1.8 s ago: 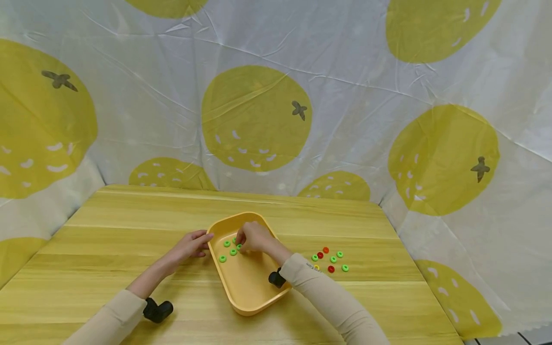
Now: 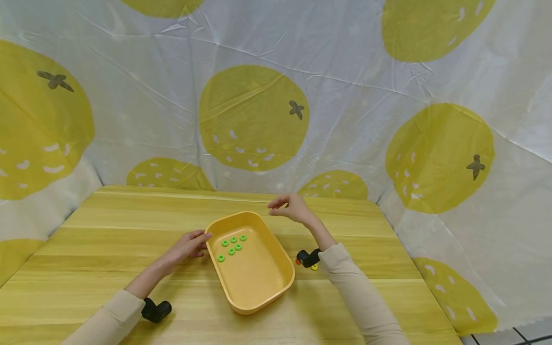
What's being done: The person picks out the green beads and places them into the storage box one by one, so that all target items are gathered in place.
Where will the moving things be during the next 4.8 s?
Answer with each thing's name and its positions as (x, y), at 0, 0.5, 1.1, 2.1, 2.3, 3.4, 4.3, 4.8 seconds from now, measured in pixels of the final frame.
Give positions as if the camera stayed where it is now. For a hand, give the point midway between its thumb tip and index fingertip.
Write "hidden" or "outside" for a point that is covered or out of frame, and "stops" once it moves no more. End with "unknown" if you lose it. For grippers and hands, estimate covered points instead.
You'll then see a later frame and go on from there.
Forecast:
green ring bead: (313, 256) (313, 256) (313, 256) (314, 247) (314, 241) (268, 216) (242, 234) (245, 244)
right hand: (263, 212) (291, 222) (303, 249) (307, 249) (307, 244) (260, 217) (235, 238) (237, 248)

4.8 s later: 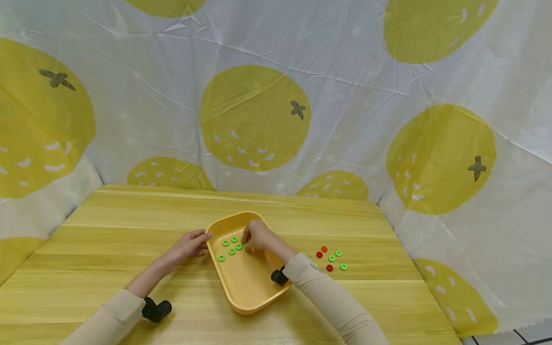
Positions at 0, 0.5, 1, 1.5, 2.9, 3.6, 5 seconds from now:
green ring bead: (338, 253) (338, 253) (338, 253) (338, 253) (338, 253) (339, 253) (318, 224)
right hand: (238, 248) (239, 241) (242, 228) (262, 217) (326, 234) (331, 254) (311, 225)

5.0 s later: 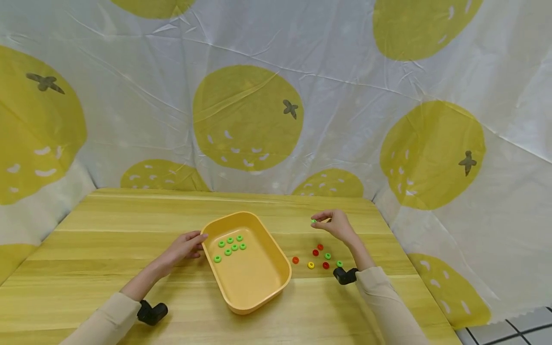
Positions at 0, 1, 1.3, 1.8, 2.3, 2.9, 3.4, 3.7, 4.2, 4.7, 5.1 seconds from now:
green ring bead: (313, 222) (253, 223) (237, 236) (227, 252) (227, 259) stops
right hand: (307, 223) (244, 224) (230, 238) (219, 256) (219, 263) (217, 252) (230, 236) (245, 228) (277, 224) (304, 230) (319, 244)

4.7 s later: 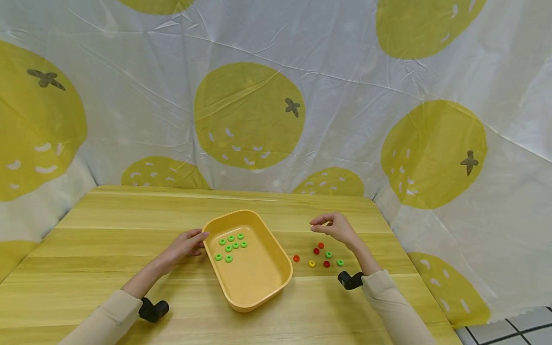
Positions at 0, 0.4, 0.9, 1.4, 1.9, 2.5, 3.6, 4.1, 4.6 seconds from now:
green ring bead: (329, 255) (329, 255) (329, 254) (330, 250) (328, 238) (299, 221) (237, 239) (236, 248) (238, 252)
right hand: (305, 228) (320, 242) (322, 255) (323, 253) (321, 241) (292, 224) (231, 242) (229, 252) (231, 256)

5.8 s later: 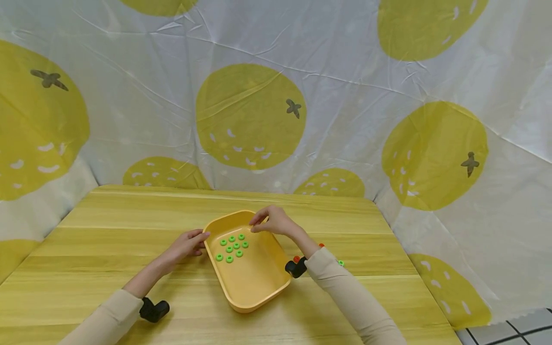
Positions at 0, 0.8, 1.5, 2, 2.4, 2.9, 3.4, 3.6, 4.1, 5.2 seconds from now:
green ring bead: (341, 263) (341, 263) (341, 263) (341, 263) (341, 263) (341, 262) (343, 250) (339, 240) (307, 218) (227, 237)
right hand: (245, 229) (284, 220) (323, 229) (336, 255) (335, 266) (335, 265) (337, 252) (333, 242) (300, 221) (220, 240)

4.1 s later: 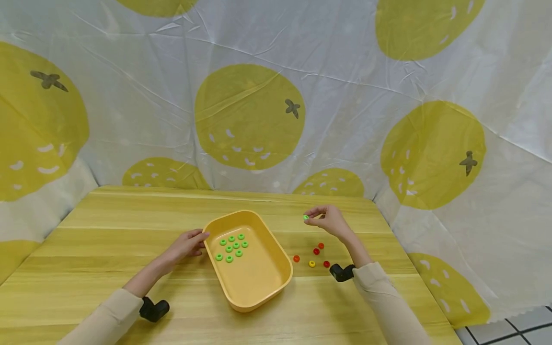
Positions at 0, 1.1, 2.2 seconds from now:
green ring bead: (306, 218) (227, 237) (219, 249)
right hand: (299, 220) (220, 240) (212, 251)

